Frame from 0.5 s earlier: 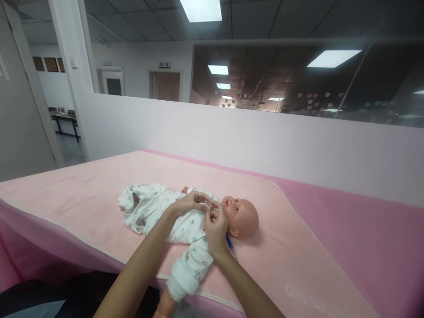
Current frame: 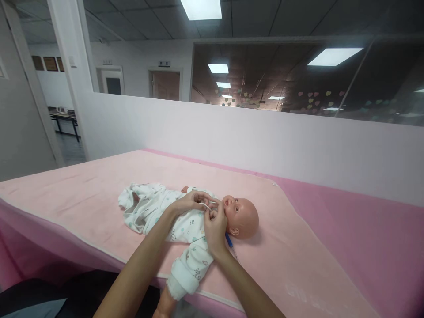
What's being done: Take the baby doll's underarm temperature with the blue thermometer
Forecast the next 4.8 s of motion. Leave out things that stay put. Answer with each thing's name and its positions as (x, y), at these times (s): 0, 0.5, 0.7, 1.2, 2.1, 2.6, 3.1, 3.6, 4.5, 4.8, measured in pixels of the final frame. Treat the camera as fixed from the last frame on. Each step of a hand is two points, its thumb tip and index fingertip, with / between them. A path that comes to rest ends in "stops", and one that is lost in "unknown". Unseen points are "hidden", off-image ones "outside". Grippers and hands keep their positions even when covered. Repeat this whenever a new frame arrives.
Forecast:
left hand: (208, 210)/(214, 201) (207, 206)/(212, 204) (208, 207)/(210, 205) (209, 204)/(211, 203) (209, 202)/(211, 206) (207, 204)/(212, 199) (208, 203)/(212, 199) (208, 204)/(213, 200) (207, 205)/(209, 200) (206, 206)/(204, 204)
right hand: (209, 209)/(211, 199) (211, 207)/(211, 201) (211, 208)/(211, 201) (210, 207)/(210, 202) (209, 208)/(208, 201) (210, 207)/(210, 201) (211, 207)/(214, 199) (208, 209)/(211, 199) (209, 209)/(208, 202) (207, 212)/(202, 206)

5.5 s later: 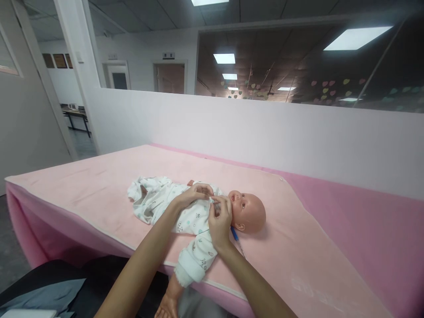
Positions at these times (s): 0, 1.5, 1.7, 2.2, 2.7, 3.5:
left hand: (209, 199)/(213, 195) (190, 176)/(192, 183) (187, 191)/(189, 198) (193, 203)/(199, 200) (194, 201)/(198, 200) (192, 202)/(196, 202)
right hand: (214, 203)/(210, 199) (199, 203)/(199, 202) (200, 205)/(199, 205) (200, 201)/(198, 200) stops

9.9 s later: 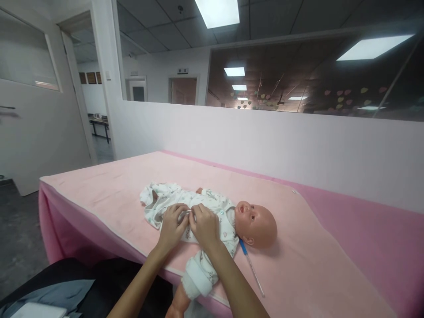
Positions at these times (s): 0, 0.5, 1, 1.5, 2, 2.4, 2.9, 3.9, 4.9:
left hand: (187, 214)/(190, 211) (186, 212)/(188, 209) (187, 214)/(190, 213) (188, 214)/(190, 212) (188, 214)/(190, 211) (185, 214)/(189, 213) (185, 215)/(188, 211) (185, 212)/(188, 212) (211, 186)/(217, 183)
right hand: (193, 212)/(192, 213) (193, 210)/(191, 212) (194, 213)/(192, 214) (194, 212)/(193, 213) (194, 211)/(193, 212) (195, 210)/(192, 208) (195, 211)/(193, 209) (195, 210)/(193, 211) (263, 278)/(258, 288)

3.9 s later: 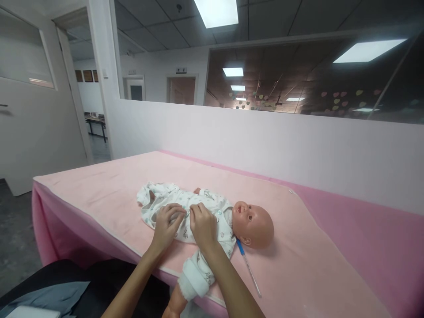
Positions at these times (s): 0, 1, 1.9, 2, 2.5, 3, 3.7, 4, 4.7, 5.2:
blue-capped thermometer: (248, 266) (248, 264) (267, 199) (257, 209) (263, 280) (242, 263) (239, 255) stops
left hand: (182, 212)/(185, 213) (209, 187)/(214, 184) (212, 195)/(216, 196) (213, 195)/(216, 196) (221, 209)/(224, 208) (219, 212)/(221, 213) (217, 210)/(218, 212) (218, 208)/(219, 211) (218, 208)/(223, 207) (218, 205)/(221, 207)
right hand: (193, 210)/(191, 211) (260, 278)/(255, 288) (273, 188)/(295, 212) (274, 188)/(296, 211) (279, 273)/(286, 306) (246, 255)/(251, 269) (217, 212)/(213, 200) (218, 214)/(214, 203) (218, 213)/(214, 202) (219, 211)/(215, 201)

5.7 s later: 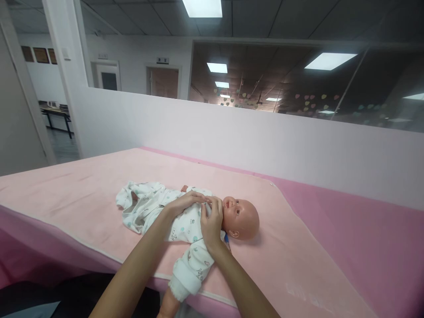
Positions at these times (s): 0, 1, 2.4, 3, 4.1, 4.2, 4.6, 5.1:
left hand: (206, 200)/(209, 203) (206, 201)/(210, 205) (206, 200)/(205, 197) (189, 198)/(191, 199) (187, 208)/(189, 208) (187, 207)/(189, 207) (188, 208)/(192, 209) (190, 210)/(192, 207)
right hand: (206, 204)/(204, 198) (205, 204)/(200, 202) (209, 205)/(208, 197) (208, 209)/(200, 202) (195, 209)/(191, 208) (194, 209)/(191, 208) (195, 206)/(192, 208) (197, 206)/(194, 210)

